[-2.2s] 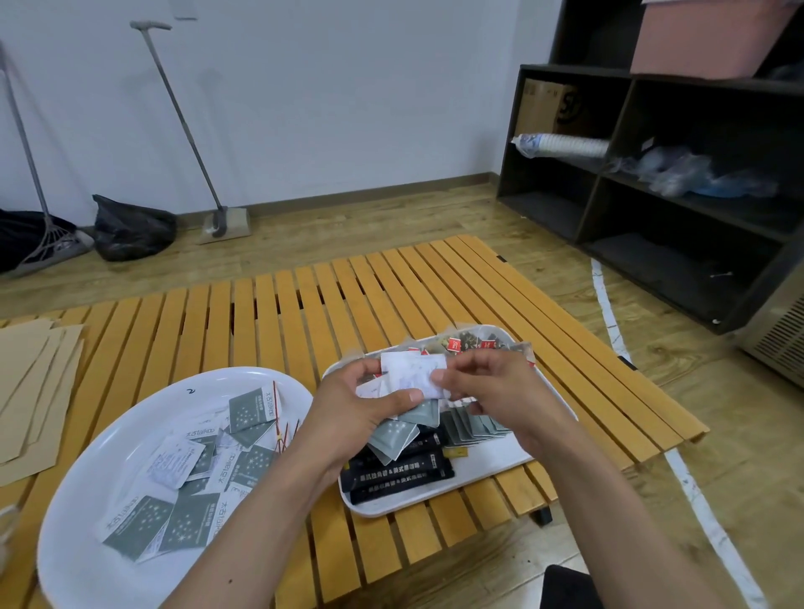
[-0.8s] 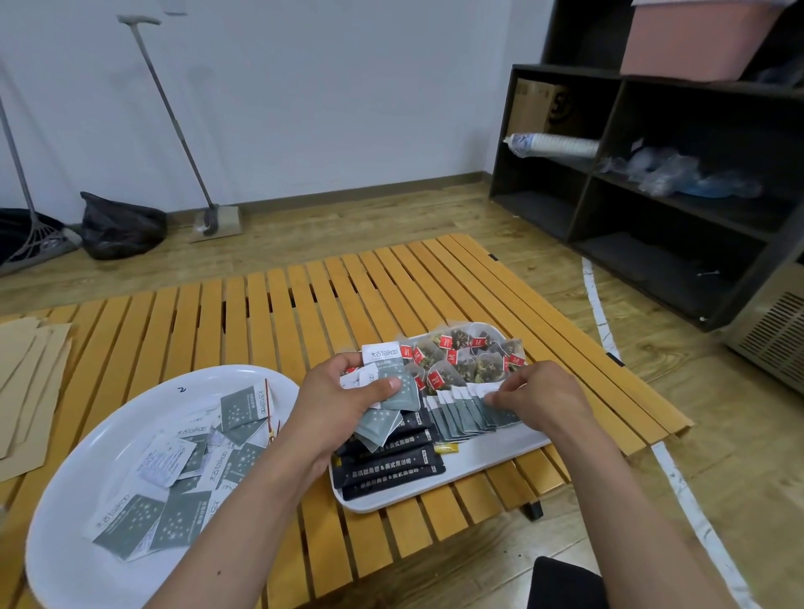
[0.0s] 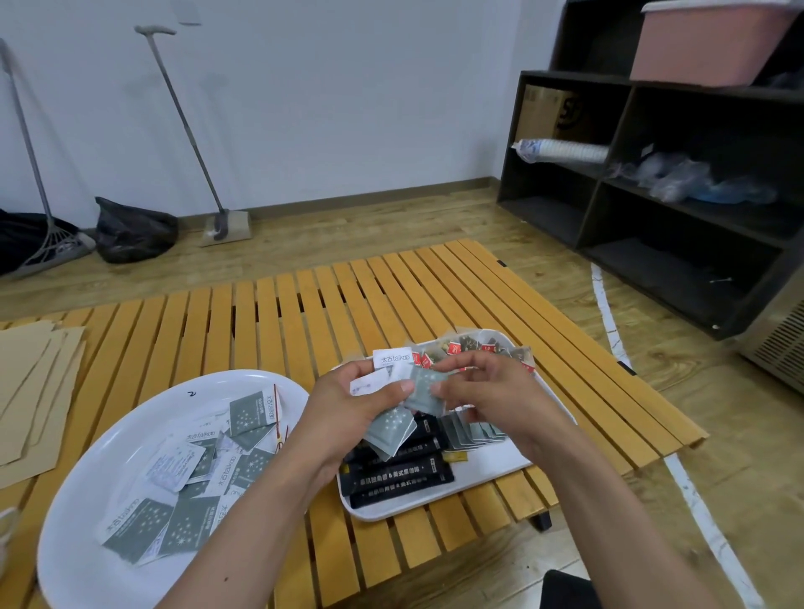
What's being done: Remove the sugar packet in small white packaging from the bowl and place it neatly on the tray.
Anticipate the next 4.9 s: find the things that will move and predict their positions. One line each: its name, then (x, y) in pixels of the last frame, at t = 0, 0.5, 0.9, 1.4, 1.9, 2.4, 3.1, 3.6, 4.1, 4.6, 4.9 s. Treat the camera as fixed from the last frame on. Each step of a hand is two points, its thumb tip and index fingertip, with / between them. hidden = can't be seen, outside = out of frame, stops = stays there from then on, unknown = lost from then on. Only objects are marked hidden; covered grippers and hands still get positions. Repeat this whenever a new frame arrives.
grey and white sugar packet: (421, 389) (514, 398) (513, 408) hidden hidden hidden hidden hidden hidden hidden hidden
grey and white sugar packet: (394, 367) (383, 371) (384, 371) (403, 374) (525, 394) (519, 409) hidden hidden hidden hidden hidden
grey and white sugar packet: hidden hidden hidden hidden hidden hidden (413, 400) (494, 367) (525, 402) (520, 406) hidden
left hand: (414, 385)/(398, 366) (394, 375)/(384, 363) (392, 371)/(384, 365) (402, 384)/(399, 362) (398, 373)/(399, 373) (403, 372)/(410, 388) (433, 419)/(413, 373) (415, 404)/(405, 376) (410, 411)/(403, 366) (415, 414)/(402, 361) (422, 414)/(407, 361)
right hand: (436, 395)/(437, 375) (529, 397)/(536, 402) (512, 402)/(514, 393) (449, 358)/(452, 365) (533, 383)/(531, 380) (513, 408)/(527, 402) (430, 396)/(437, 391) (502, 363)/(509, 361) (531, 392)/(539, 386) (507, 371)/(506, 374) (423, 402)/(434, 399)

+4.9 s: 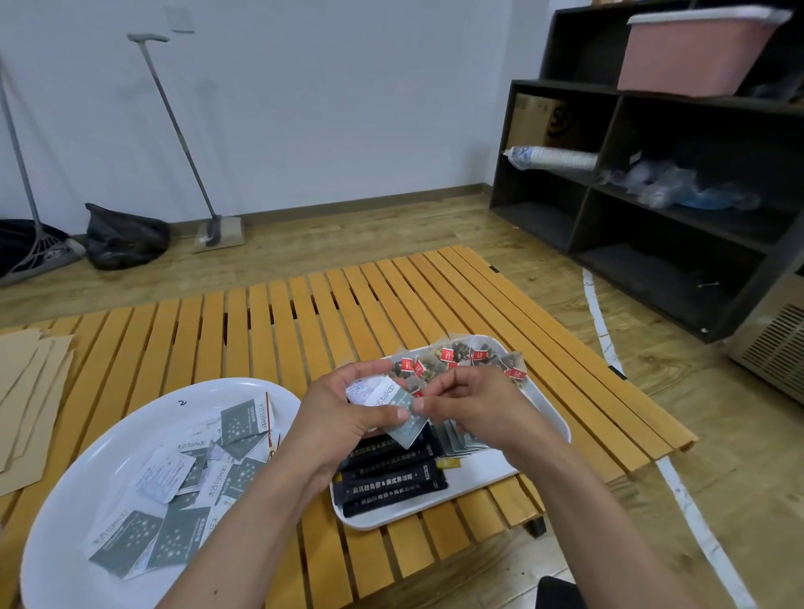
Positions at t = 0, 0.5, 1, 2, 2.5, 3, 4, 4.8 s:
grey and white sugar packet: (406, 421) (521, 401) (520, 407) hidden hidden hidden hidden hidden
grey and white sugar packet: (371, 392) (357, 386) (357, 387) (391, 384) (402, 398) (524, 394) (525, 412) (525, 412)
left hand: (414, 421)/(399, 367) (400, 392)/(382, 353) (400, 387)/(372, 346) (384, 382)/(395, 373) (395, 389)/(378, 365) (380, 387)/(377, 376) (211, 451)/(198, 419) (168, 543)/(180, 449)
right hand: (415, 408)/(427, 405) (542, 397)/(538, 394) (522, 402)/(519, 401) (405, 396)/(413, 395) (407, 432)/(416, 423) (531, 383)/(538, 381) (294, 432)/(297, 424) (220, 482)/(204, 419)

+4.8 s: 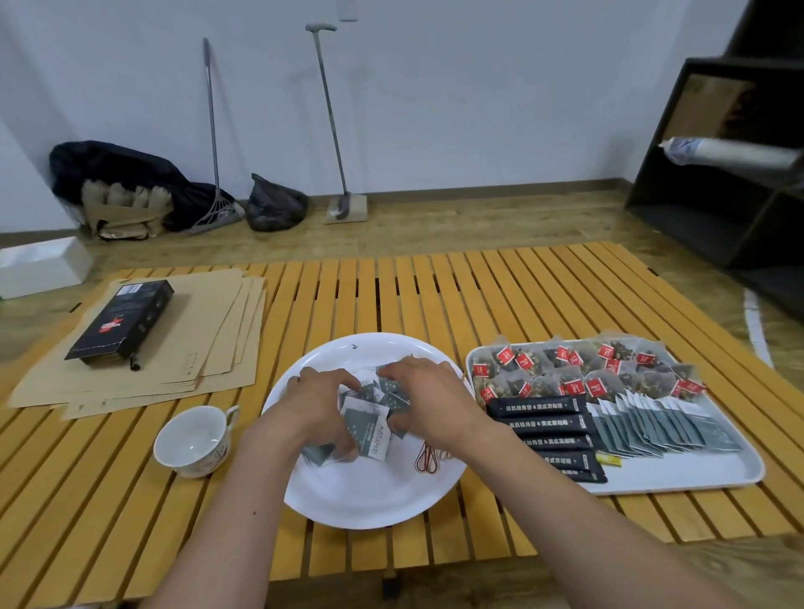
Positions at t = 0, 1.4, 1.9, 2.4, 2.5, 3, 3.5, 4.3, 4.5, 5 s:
large bunch of sugar packets: (358, 421) (361, 415) (338, 401) (358, 375) (363, 375) (384, 372) (423, 369) (511, 357) (523, 358) (577, 372)
grey and white sugar packet: hidden hidden hidden hidden hidden (418, 358) (459, 372) (626, 380) (715, 409) (707, 422)
grey and white sugar packet: hidden hidden hidden hidden hidden (379, 417) (407, 415) (496, 401) (506, 402) (558, 417)
left hand: (352, 459)/(355, 386) (390, 430)/(367, 394) (363, 394)/(342, 381) (375, 382)/(365, 356) (380, 381)/(371, 356) (402, 372)/(394, 354) (440, 376)/(432, 356) (518, 360)/(501, 343) (528, 361)/(507, 345) (578, 376)/(553, 355)
right hand: (391, 421)/(379, 365) (398, 418)/(393, 392) (406, 391)/(421, 355) (376, 368)/(378, 342) (382, 369)/(385, 348) (416, 367)/(421, 351) (462, 366)/(468, 364) (642, 387)/(646, 385) (721, 408)/(737, 407) (717, 419)/(714, 414)

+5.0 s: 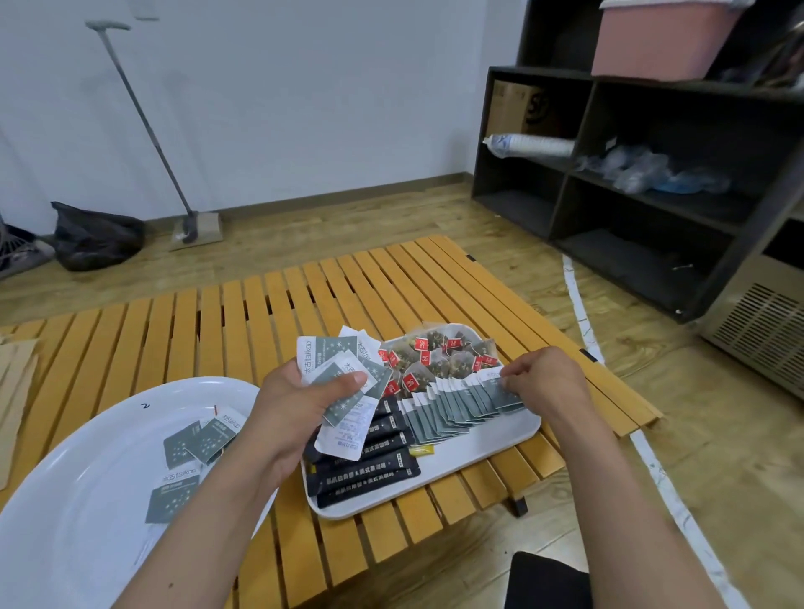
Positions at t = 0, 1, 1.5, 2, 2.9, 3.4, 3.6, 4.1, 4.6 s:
large bunch of sugar packets: (344, 384) (339, 360) (336, 359) (344, 364) (351, 366) (345, 368) (343, 367) (340, 352) (329, 360)
grey and white sugar packet: (345, 429) (408, 381) (428, 378) (422, 411) (420, 414) hidden hidden hidden hidden
grey and white sugar packet: hidden hidden (367, 363) (373, 369) (419, 373) (423, 408) (423, 410) (419, 421) hidden
grey and white sugar packet: hidden (341, 373) (337, 374) (346, 378) (354, 380) (347, 384) (346, 382) (370, 380) (426, 403)
left hand: (366, 382)/(350, 363) (366, 367)/(344, 352) (364, 363)/(340, 349) (367, 369)/(346, 354) (373, 368)/(361, 352) (355, 363)/(356, 361) (338, 371)/(347, 364) (365, 378)/(354, 355) (343, 367)/(334, 352)
right hand: (506, 383)/(502, 380) (416, 382)/(426, 375) (436, 371)/(437, 371) (418, 408)/(435, 401) (423, 366)/(429, 363) (422, 397)/(441, 399) (422, 399)/(441, 401) (381, 385)/(393, 391) (437, 391)/(441, 394)

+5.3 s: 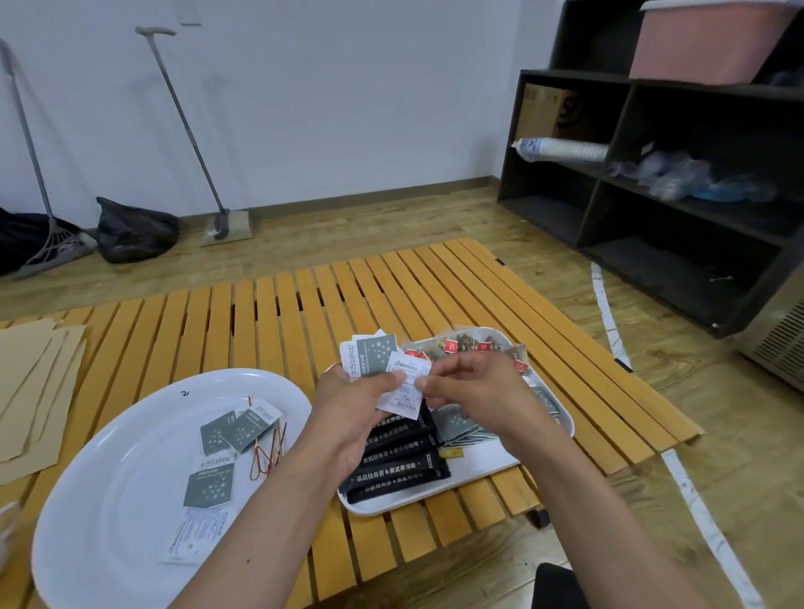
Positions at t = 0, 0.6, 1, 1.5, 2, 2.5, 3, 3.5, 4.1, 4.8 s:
large bunch of sugar packets: (371, 357) (374, 362) (385, 366) (388, 369) (386, 367) (381, 366) (391, 371) (384, 362) hidden hidden
grey and white sugar packet: (403, 384) (456, 353) (457, 393) (452, 410) (454, 415) hidden hidden hidden hidden hidden
grey and white sugar packet: hidden (382, 366) (391, 372) (395, 375) (410, 381) (453, 404) (451, 413) (451, 413) hidden hidden
grey and white sugar packet: hidden hidden hidden hidden hidden hidden (400, 376) (419, 362) (450, 406) (450, 413)
grey and white sugar packet: hidden hidden hidden hidden hidden hidden hidden (382, 361) (393, 368) (419, 369)
left hand: (403, 378)/(395, 362) (382, 360)/(378, 357) (390, 361)/(378, 355) (397, 365)/(387, 358) (420, 379)/(398, 364) (386, 367)/(379, 355) (403, 374)/(391, 360) (418, 378)/(399, 362) (391, 370)/(389, 357) (418, 377)/(408, 377)
right hand: (417, 382)/(428, 381) (473, 345)/(470, 342) (461, 384)/(470, 372) (455, 406)/(474, 405) (428, 368)/(437, 367) (466, 398)/(475, 396) (447, 367)/(463, 376) (435, 364)/(442, 356) (452, 386)/(459, 385) (438, 363)/(442, 355)

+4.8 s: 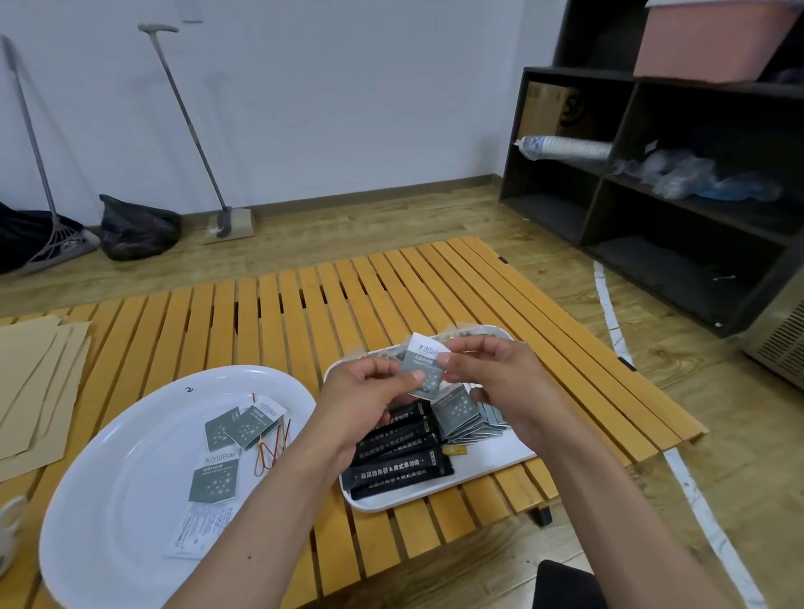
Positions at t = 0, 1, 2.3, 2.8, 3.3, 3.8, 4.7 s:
grey and white sugar packet: (423, 367) hidden (455, 404) stops
few grey and white sugar packets: (244, 426) (244, 426) (191, 419) (170, 406) (178, 404) (182, 401) (303, 373)
grey and white sugar packet: (200, 531) (200, 531) (200, 531) (207, 503) (222, 488) (245, 436) (372, 339)
left hand: (422, 374)/(412, 374) (245, 395)/(242, 390) (210, 421)/(194, 417) (184, 398)/(182, 401) (189, 410)/(189, 395) (177, 408)/(191, 387) (314, 370)/(302, 356)
right hand: (442, 360)/(447, 352) (370, 369)/(375, 366) (248, 431)/(238, 425) (205, 516)/(219, 481) (224, 502)/(218, 449) (239, 454)/(239, 420) (370, 337)/(372, 337)

